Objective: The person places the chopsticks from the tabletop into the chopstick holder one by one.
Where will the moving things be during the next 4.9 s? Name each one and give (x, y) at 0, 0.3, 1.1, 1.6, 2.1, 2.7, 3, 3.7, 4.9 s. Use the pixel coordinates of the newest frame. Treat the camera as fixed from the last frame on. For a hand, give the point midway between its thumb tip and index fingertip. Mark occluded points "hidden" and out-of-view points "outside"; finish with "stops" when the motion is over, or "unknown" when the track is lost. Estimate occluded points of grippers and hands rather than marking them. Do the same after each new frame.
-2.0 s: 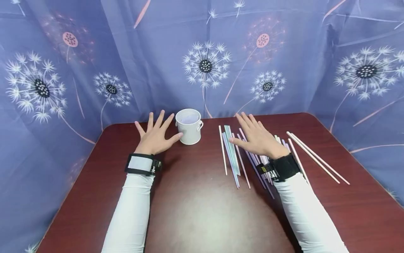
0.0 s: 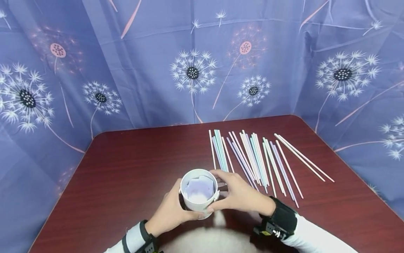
pink chopstick: (305, 157) (305, 157) (300, 154) (299, 155) (299, 155) (272, 106) (227, 140) (218, 166) (220, 180)
right hand: (210, 190) (231, 149) (296, 146) (295, 150) (293, 148) (272, 110) (233, 134) (215, 140) (282, 119)

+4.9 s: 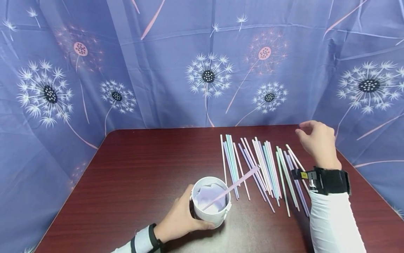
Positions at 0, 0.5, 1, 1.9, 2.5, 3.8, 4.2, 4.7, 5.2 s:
cream chopstick: (303, 169) (303, 169) (305, 169) (295, 151) (286, 133) (230, 158) (233, 180) (230, 184) (230, 184)
right hand: (301, 128) (302, 159) (306, 162) (294, 140) (290, 124) (234, 160) (234, 152) (255, 140) (292, 120)

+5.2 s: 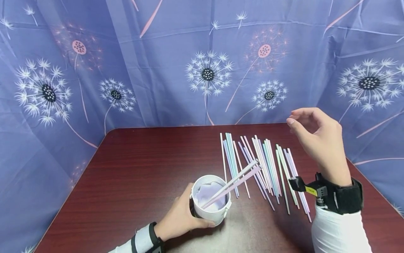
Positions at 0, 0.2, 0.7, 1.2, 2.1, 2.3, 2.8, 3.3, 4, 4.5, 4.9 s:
pink chopstick: (298, 178) (298, 178) (298, 178) (297, 179) (295, 176) (293, 170) (283, 144) (256, 147) (224, 169) (228, 171) (230, 181)
right hand: (292, 118) (294, 119) (296, 149) (292, 160) (291, 160) (287, 153) (285, 126) (276, 141) (235, 156) (242, 148) (268, 131)

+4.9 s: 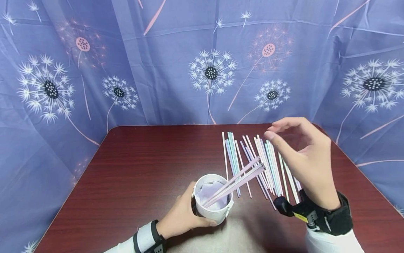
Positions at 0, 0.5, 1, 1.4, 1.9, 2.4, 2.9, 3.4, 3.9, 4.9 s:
purple chopstick: (301, 188) (301, 188) (301, 188) (299, 186) (297, 183) (288, 162) (267, 146) (257, 145) (236, 161) (232, 180)
right hand: (273, 131) (295, 124) (296, 155) (293, 166) (292, 164) (284, 144) (273, 132) (282, 135) (251, 149) (270, 134)

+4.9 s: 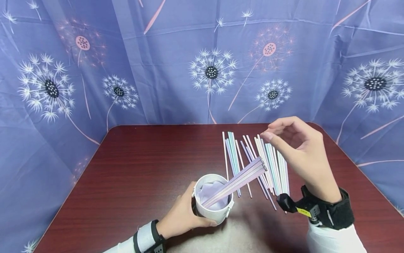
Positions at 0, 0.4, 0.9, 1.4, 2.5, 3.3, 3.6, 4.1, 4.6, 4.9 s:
purple chopstick: (287, 176) (287, 176) (287, 176) (288, 178) (286, 179) (286, 161) (283, 142) (274, 121) (237, 151) (229, 162)
right hand: (270, 133) (289, 120) (291, 142) (286, 157) (288, 158) (285, 142) (295, 114) (298, 108) (255, 135) (238, 140)

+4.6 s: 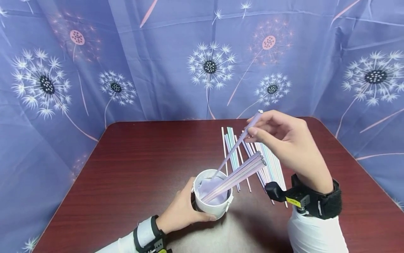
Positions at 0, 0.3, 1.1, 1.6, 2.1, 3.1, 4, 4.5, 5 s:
purple chopstick: (236, 146) (228, 158) (231, 173) stops
pale green chopstick: (281, 171) (281, 171) (281, 171) (281, 171) (280, 170) (279, 158) (253, 123) (231, 147) (217, 162)
right hand: (254, 130) (237, 136) (274, 114) (282, 142) (279, 154) (275, 140) (268, 115) (243, 134) (229, 139)

